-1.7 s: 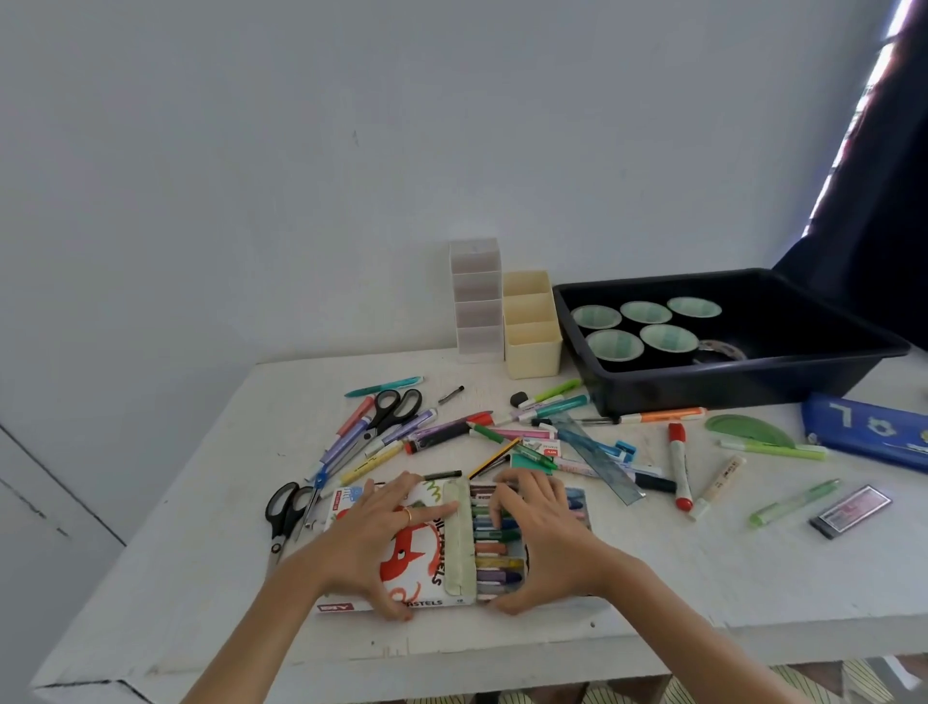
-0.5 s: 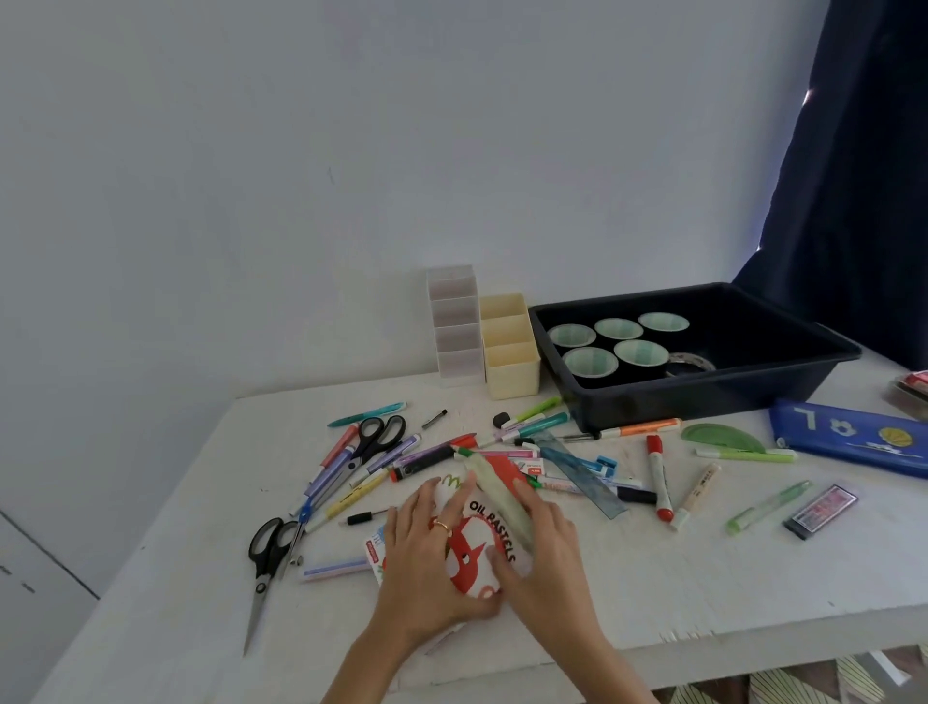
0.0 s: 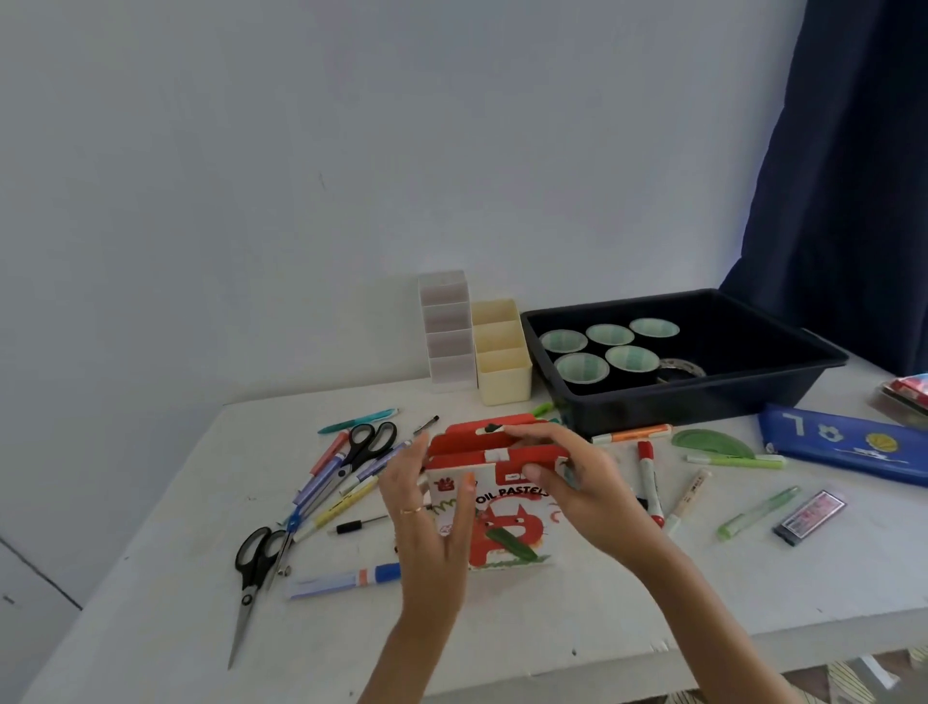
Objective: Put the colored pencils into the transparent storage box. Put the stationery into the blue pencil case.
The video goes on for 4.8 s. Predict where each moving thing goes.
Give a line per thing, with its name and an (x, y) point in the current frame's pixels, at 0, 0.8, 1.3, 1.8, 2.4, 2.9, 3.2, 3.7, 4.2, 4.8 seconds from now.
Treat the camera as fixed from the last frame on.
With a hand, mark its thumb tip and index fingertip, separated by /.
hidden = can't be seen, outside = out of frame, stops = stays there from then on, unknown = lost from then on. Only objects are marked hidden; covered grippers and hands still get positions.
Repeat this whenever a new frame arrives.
oil pastels box: (496, 501) (492, 499) (492, 494) (533, 469) (894, 544) outside outside (926, 481) (923, 472) outside
blue pencil case: (848, 443) (848, 443) (848, 443) (848, 443) (848, 443) (848, 443) (848, 443) (848, 443) (848, 443) (813, 414)
left hand: (467, 477)/(425, 430) (458, 464)/(459, 449) (446, 496)/(417, 448) (501, 511)/(477, 471) (859, 556)/(825, 503) outside/(907, 535) outside/(914, 517) outside/(903, 486) outside/(914, 492) (789, 414)/(739, 404)
right hand: (524, 468)/(511, 430) (526, 463)/(520, 445) (535, 493)/(555, 445) (586, 530)/(597, 494) outside outside outside outside outside (854, 411)/(867, 416)

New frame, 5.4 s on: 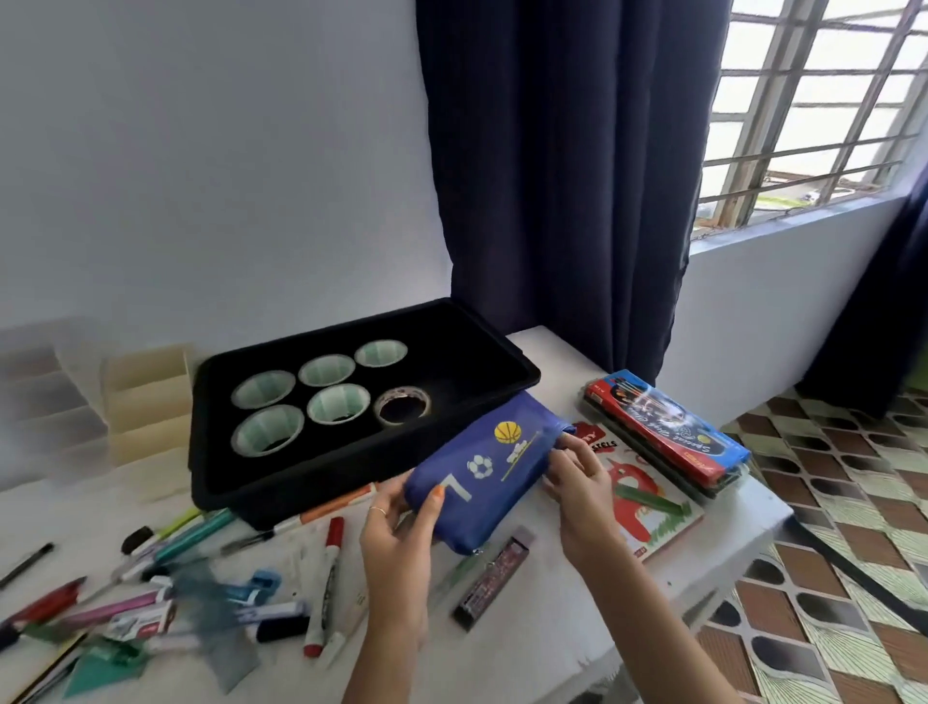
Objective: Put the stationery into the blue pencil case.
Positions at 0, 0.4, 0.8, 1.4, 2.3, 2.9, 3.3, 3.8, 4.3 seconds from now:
blue pencil case: (486, 470) (424, 551) outside (289, 678) (233, 630) (246, 628) (204, 596) (187, 621) (218, 576)
pink pencil lead case: (493, 579) (493, 579) (493, 579) (493, 579) (455, 574) (306, 561) (207, 616) hidden hidden
light green mechanical pencil: (450, 584) (450, 584) (450, 584) (450, 584) (450, 584) (450, 584) (407, 621) (154, 600) (219, 595)
lime green highlighter: (434, 524) (434, 524) (434, 524) (434, 524) (434, 524) (434, 524) (434, 524) (434, 524) (404, 484)
left hand: (438, 489)/(424, 471) (374, 620)/(325, 591) outside/(130, 674) outside/(209, 649) (155, 691)/(162, 591) (214, 653)/(202, 574) (156, 644)/(136, 564) (161, 652)/(151, 566) (169, 626)/(163, 545)
right hand: (546, 452)/(541, 439) (447, 602)/(418, 583) outside/(348, 679) (409, 591)/(407, 575) (443, 577)/(448, 570) (306, 557)/(303, 563) (420, 581)/(461, 551) (202, 586)/(163, 571) (416, 485)/(408, 477)

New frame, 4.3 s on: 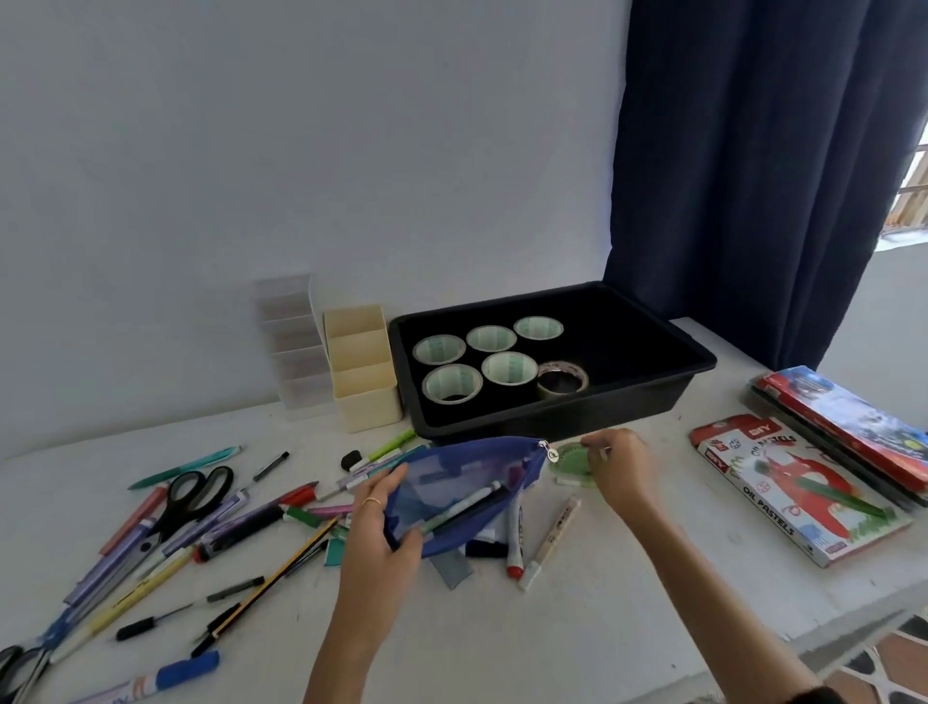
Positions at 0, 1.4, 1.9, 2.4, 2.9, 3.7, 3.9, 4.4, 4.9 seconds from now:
blue pencil case: (461, 491) (333, 518) (283, 556) (358, 541) (290, 562) (270, 586) (189, 581) (137, 565) (186, 561)
light green mechanical pencil: (461, 507) (341, 526) hidden hidden hidden hidden hidden hidden hidden
lime green highlighter: (583, 447) (610, 509) stops
green protractor: (573, 463) (341, 541) (297, 584) (362, 558) hidden hidden hidden hidden hidden
translucent blue ruler: (451, 568) (451, 568) (432, 502) (376, 527) hidden hidden hidden hidden hidden
blue pencil sharpener: (462, 516) (462, 516) (461, 513) (460, 511) (460, 508) (257, 643) (171, 639) (111, 616) (170, 596)
dark green pen: (309, 517) (309, 517) (309, 517) (309, 517) (309, 517) (309, 517) (309, 517) (303, 511) (116, 514)
left hand: (417, 524)/(412, 460) (292, 576)/(261, 513) (241, 625)/(203, 564) (319, 589)/(295, 517) (247, 626)/(209, 560) (222, 643)/(181, 575) (132, 649)/(92, 575) (78, 617)/(45, 549) (144, 593)/(119, 523)
right hand: (595, 449)/(585, 442) (495, 477)/(479, 472) (433, 516)/(433, 505) (404, 500)/(356, 500) (453, 515)/(443, 490) (337, 476)/(319, 468) (356, 451)/(342, 442) (344, 512)/(344, 479) (216, 512)/(181, 502)

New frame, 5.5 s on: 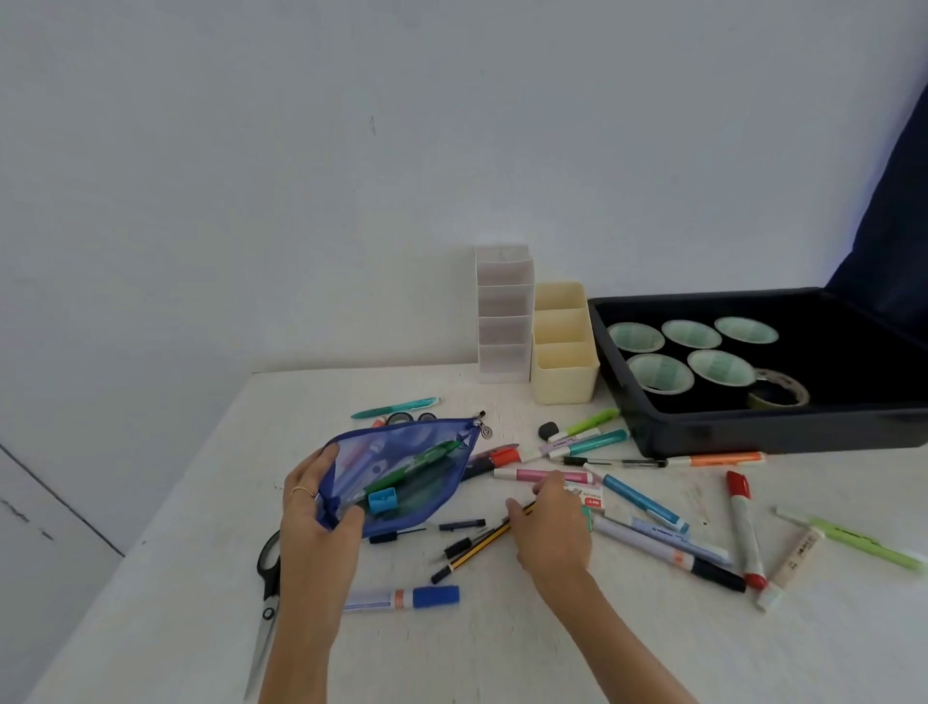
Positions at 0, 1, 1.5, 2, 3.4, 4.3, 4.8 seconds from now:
blue pencil case: (397, 473) (445, 486) (419, 454) (430, 449) (345, 482) (186, 521) (178, 512)
blue pencil sharpener: (381, 501) (441, 512) (410, 479) (423, 472) (334, 516) (189, 559) (175, 545)
dark green pen: (410, 467) (425, 456) (432, 450) (439, 445) (356, 474) (222, 493) (211, 491)
yellow and black pencil: (486, 541) (443, 499) (435, 457) (445, 449) (364, 479) hidden hidden
small black eraser: (548, 431) (548, 431) (548, 431) (511, 378) (394, 461) (267, 464) (256, 466)
translucent purple pen: hidden hidden hidden hidden (499, 378) (210, 520) (195, 513)
metal compass with blue top: (319, 546) (319, 546) (319, 546) (319, 546) (319, 546) (319, 546) (304, 578)
left hand: (355, 505)/(342, 442) (416, 512)/(406, 444) (378, 487)/(364, 424) (393, 481)/(375, 423) (313, 523)/(277, 464) (139, 584)/(62, 537) (123, 561)/(81, 504)
right hand: (512, 497)/(542, 479) (471, 494)/(451, 460) (559, 419)/(557, 409) (507, 384)/(516, 360) (487, 363)/(481, 352) (403, 554)/(373, 571) (312, 580)/(273, 545)

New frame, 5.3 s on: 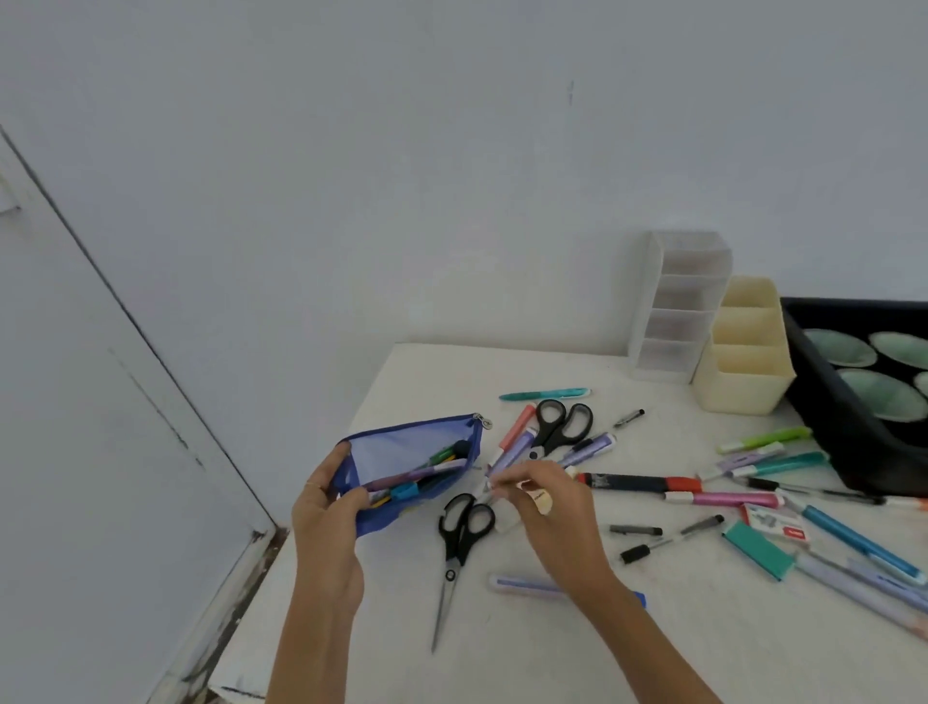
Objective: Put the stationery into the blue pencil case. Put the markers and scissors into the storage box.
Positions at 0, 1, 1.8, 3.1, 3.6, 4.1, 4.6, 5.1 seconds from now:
blue pencil case: (410, 464) (443, 442) (438, 439) (526, 427) (823, 416) outside outside outside
blue pencil sharpener: (405, 491) (431, 463) (425, 458) hidden hidden hidden hidden hidden
dark green pen: (439, 457) (470, 424) hidden hidden hidden hidden hidden hidden
translucent purple pen: (413, 473) (441, 441) (462, 437) hidden hidden hidden hidden hidden
metal compass with blue top: (490, 491) (445, 445) (450, 443) hidden hidden hidden hidden hidden
teal pen: (544, 393) (527, 393) (447, 434) hidden hidden hidden hidden hidden
left hand: (368, 497)/(354, 443) (396, 459)/(392, 412) (376, 440)/(387, 403) (412, 385)/(403, 364) (698, 348)/(684, 339) outside (881, 400)/(881, 369) outside
right hand: (504, 483)/(494, 477) (550, 397)/(533, 374) (536, 406)/(487, 379) (637, 419)/(632, 405) outside outside outside outside

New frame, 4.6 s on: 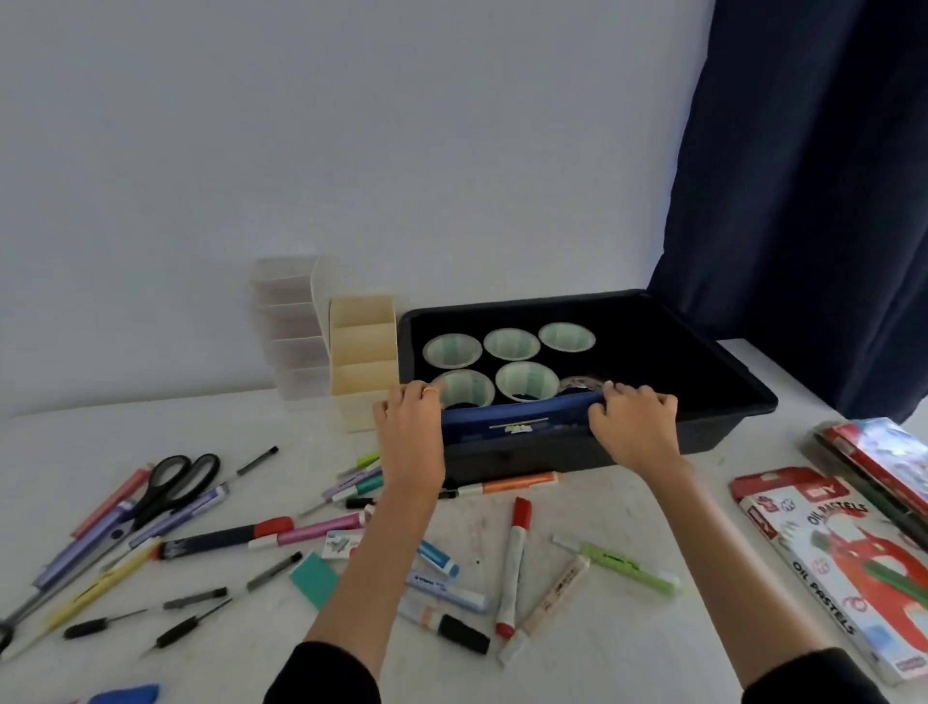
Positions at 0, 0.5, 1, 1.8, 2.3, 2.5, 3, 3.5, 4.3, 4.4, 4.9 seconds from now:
white marker with black cap: (439, 623) (439, 623) (438, 607) (334, 461) (320, 305) (347, 309) (376, 345) stops
white marker with red cap: (513, 568) (513, 568) (503, 563) (419, 472) (387, 300) (389, 321) (390, 344) stops
left hand: (430, 403)/(435, 373) (437, 484)/(436, 471) (460, 644)/(467, 586) (329, 450)/(315, 411) (320, 300)/(311, 283) (352, 314)/(345, 293) (355, 368)/(369, 330) (308, 445)/(319, 408) outside/(25, 571) outside/(1, 580) (103, 697)/(106, 658)
right hand: (600, 398)/(609, 386) (562, 484)/(547, 467) (489, 545)/(512, 504) (424, 439)/(432, 393) (397, 293)/(398, 266) (388, 323)/(386, 300) (394, 354)/(386, 320) (335, 427)/(307, 412) (201, 527)/(175, 522) (226, 512)/(205, 503) (238, 531)/(226, 511)

